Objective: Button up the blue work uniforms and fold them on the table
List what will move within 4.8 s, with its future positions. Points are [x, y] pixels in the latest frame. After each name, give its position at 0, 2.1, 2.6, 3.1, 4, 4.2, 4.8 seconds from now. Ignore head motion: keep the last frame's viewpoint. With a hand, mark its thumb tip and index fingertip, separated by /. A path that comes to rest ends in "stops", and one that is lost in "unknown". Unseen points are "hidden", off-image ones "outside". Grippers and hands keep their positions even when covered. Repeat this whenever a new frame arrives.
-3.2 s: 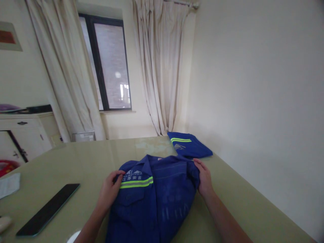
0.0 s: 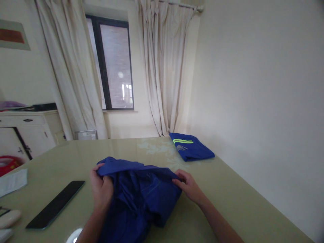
blue short-sleeved work shirt with reflective stripes: [137, 197] [154, 190] [156, 189] [155, 195] [147, 183] [149, 184] [151, 178]
left hand: [109, 169]/[106, 164] [129, 224]/[130, 201] unknown
right hand: [173, 180]/[174, 181] [181, 186]/[181, 178] [210, 199]/[212, 195] [221, 203]/[226, 207] [163, 236]/[149, 210] [167, 206]/[167, 202] unknown

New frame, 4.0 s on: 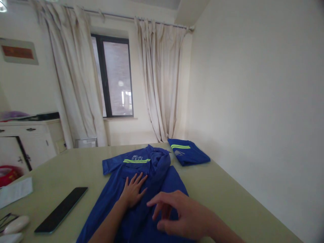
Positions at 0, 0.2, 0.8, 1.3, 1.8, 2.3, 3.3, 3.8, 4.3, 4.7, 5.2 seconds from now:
blue short-sleeved work shirt with reflective stripes: [147, 188] [148, 188] [150, 182] [144, 178] [145, 183] [142, 181] [138, 182] [149, 181] [145, 180] [143, 176] [143, 177]
left hand: [147, 187]/[148, 175] [149, 188]/[148, 176] [148, 192]/[150, 181] [141, 185]/[147, 181] [144, 194]/[147, 182] [135, 177]/[137, 171] [134, 176]/[136, 174] [145, 187]/[147, 180] [142, 182]/[141, 172] [138, 172]/[138, 169] [139, 188]/[143, 186]
right hand: [160, 228]/[148, 207] [165, 207]/[165, 204] unknown

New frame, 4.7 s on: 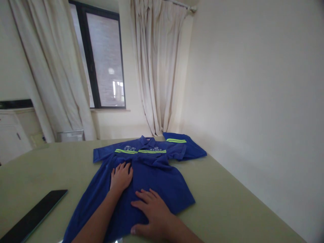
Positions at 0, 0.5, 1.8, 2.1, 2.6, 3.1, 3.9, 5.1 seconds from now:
left hand: [130, 168]/[131, 165] [132, 187]/[136, 185] [142, 191]/[147, 190] [142, 194]/[149, 192] [146, 199]/[151, 198] [148, 203]/[152, 200] [142, 196]/[147, 184] [142, 198]/[146, 196]
right hand: [131, 239]/[130, 204] [147, 202]/[141, 192] [157, 179]/[158, 181] [154, 182]/[156, 182] [151, 189]/[150, 186] [151, 192]/[148, 190] [150, 192]/[150, 187] [153, 195]/[148, 193]

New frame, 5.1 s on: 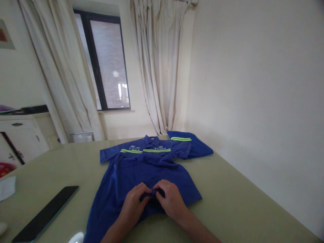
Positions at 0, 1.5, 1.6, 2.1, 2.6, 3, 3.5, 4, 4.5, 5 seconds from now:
blue short-sleeved work shirt with reflective stripes: [143, 173] [142, 174] [142, 174] [141, 174] [142, 175] [143, 177] [143, 177] [144, 177] [145, 179] [145, 180]
left hand: [147, 196]/[151, 194] [151, 197]/[156, 197] [150, 197]/[155, 196] [152, 198]/[154, 202] [153, 193]/[154, 199] [153, 199]/[152, 201] [150, 201]/[151, 201] [152, 193]/[154, 202] [139, 193]/[148, 185] [146, 204]/[155, 201]
right hand: [158, 192]/[152, 191] [153, 193]/[154, 194] [153, 193]/[155, 195] [153, 190]/[155, 192] [154, 191]/[153, 193] [154, 194]/[153, 195] [153, 196]/[153, 197] [154, 189]/[154, 193] [138, 218]/[141, 204] [151, 202]/[152, 191]

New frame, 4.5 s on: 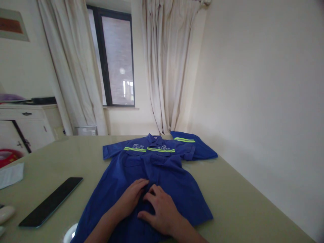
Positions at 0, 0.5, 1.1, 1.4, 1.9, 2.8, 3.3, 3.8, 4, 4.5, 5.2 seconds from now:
left hand: [141, 190]/[149, 183] [148, 202]/[156, 199] [149, 195]/[157, 196] [150, 194]/[154, 198] [149, 191]/[152, 194] [151, 192]/[156, 190] [152, 195]/[154, 197] [152, 194]/[158, 191] [151, 194]/[160, 186] [149, 191]/[153, 194] [154, 191]/[153, 198]
right hand: [140, 215]/[143, 201] [152, 199]/[154, 189] [156, 201]/[153, 182] [160, 192]/[157, 189] [157, 192]/[153, 189] [158, 190]/[155, 185] [158, 192]/[155, 186] [156, 189]/[156, 186] [155, 189]/[155, 186] [155, 190]/[154, 189] [157, 190]/[156, 191]

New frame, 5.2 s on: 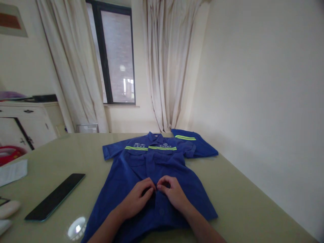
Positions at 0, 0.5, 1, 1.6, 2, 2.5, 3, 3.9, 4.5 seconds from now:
left hand: [155, 188]/[155, 194] [152, 192]/[157, 187] [152, 189]/[155, 190] [154, 190]/[154, 193] [140, 184]/[149, 176] [140, 200]/[154, 187] [151, 181]/[154, 182] [151, 184]/[155, 185] [152, 183]/[156, 185]
right hand: [158, 187]/[157, 187] [158, 189]/[158, 189] [157, 194]/[157, 186] [159, 192]/[159, 187] [158, 187]/[153, 189] [158, 181]/[159, 179] [157, 179]/[158, 178] [156, 182]/[155, 181] [159, 179]/[157, 179]

